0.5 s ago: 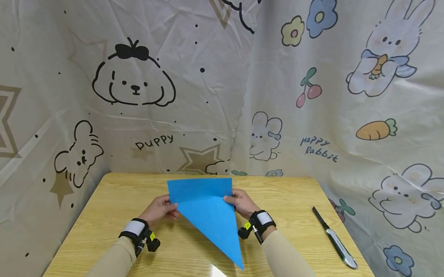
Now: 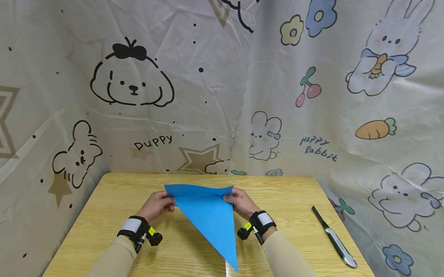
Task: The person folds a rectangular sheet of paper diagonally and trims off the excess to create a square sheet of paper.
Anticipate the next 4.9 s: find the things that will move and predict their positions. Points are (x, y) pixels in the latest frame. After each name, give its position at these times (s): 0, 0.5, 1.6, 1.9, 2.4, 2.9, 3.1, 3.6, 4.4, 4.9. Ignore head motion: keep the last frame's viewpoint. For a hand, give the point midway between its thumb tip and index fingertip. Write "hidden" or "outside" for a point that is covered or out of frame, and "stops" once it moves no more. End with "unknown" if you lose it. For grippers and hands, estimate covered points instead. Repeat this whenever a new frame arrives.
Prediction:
blue sheet of paper: (212, 213) (214, 215) (200, 193) (201, 196) stops
left hand: (174, 195) (173, 193) (185, 188) (193, 193) (194, 194) (199, 198) (199, 198) (197, 200) (195, 201) (192, 200)
right hand: (217, 194) (219, 194) (215, 184) (211, 189) (204, 195) (202, 198) (202, 198) (204, 200) (209, 201) (210, 200)

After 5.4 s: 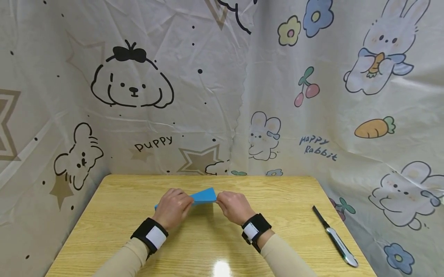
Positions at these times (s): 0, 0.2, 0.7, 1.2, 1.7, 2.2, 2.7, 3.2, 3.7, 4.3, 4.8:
left hand: (190, 199) (189, 199) (191, 200) (198, 203) (195, 202) (192, 204) (184, 203) (180, 203) (186, 201) (198, 201) (200, 203)

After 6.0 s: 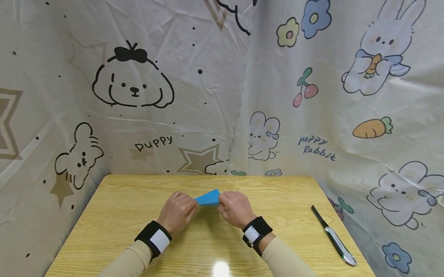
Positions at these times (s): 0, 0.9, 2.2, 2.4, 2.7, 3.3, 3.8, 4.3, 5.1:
left hand: (194, 203) (192, 203) (189, 206) (188, 206) (184, 206) (178, 206) (171, 201) (188, 203) (198, 201)
right hand: (219, 202) (212, 198) (211, 203) (212, 203) (214, 203) (216, 203) (224, 196) (222, 193) (223, 193)

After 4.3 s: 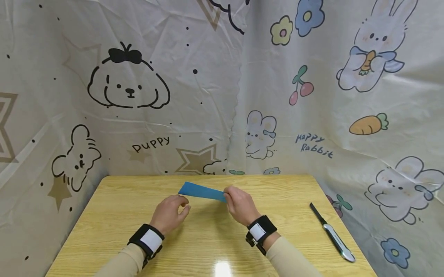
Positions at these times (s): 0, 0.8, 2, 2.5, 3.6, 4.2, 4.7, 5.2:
blue sheet of paper: (203, 192) (206, 195) (218, 217) stops
utility knife with black blade: (332, 234) (332, 234) (332, 234) (332, 234) (332, 234) (332, 234) (325, 227) (319, 221)
left hand: (186, 203) (196, 201) (207, 221) (210, 228) stops
right hand: (219, 193) (220, 192) (227, 214) (227, 214) (267, 209) (307, 215) unknown

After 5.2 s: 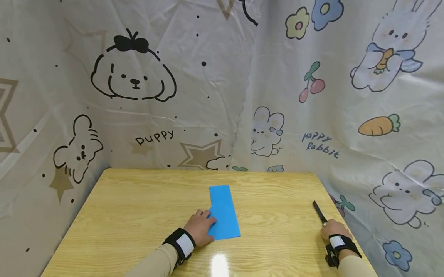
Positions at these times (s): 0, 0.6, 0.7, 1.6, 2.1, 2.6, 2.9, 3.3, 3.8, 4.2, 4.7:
blue sheet of paper: (223, 214) (222, 213) (221, 213) (205, 201) (202, 202) (202, 201) (202, 202) (203, 200) (204, 198) (203, 198) (202, 195)
utility knife with black blade: (325, 222) (288, 212) (281, 213) (248, 226) (242, 229) (242, 228) (241, 229) (242, 228) (244, 221) (247, 215) (246, 216)
left hand: (212, 225) (213, 224) (212, 223) (202, 211) (200, 209) (201, 209) (200, 209) (204, 209) (209, 212) (207, 215) (212, 207)
right hand: (317, 225) (280, 211) (272, 210) (236, 222) (231, 228) (233, 228) (233, 230) (234, 229) (237, 223) (239, 218) (238, 219)

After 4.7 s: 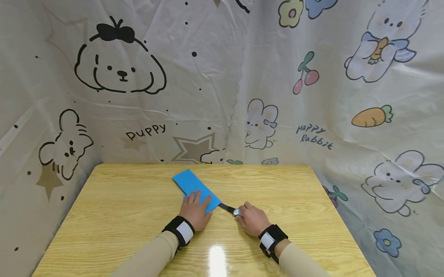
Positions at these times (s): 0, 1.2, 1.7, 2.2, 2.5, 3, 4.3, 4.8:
blue sheet of paper: (196, 190) (197, 193) (197, 193) (198, 194) (199, 193) (200, 195) (203, 198) (203, 199)
utility knife with black blade: (237, 212) (237, 214) (233, 211) (237, 212) (233, 211) (235, 210) (229, 207) (234, 207)
left hand: (206, 202) (202, 207) (202, 208) (201, 208) (201, 209) (201, 211) (202, 214) (202, 215)
right hand: (232, 213) (232, 213) (228, 211) (233, 212) (229, 210) (231, 210) (225, 206) (230, 207)

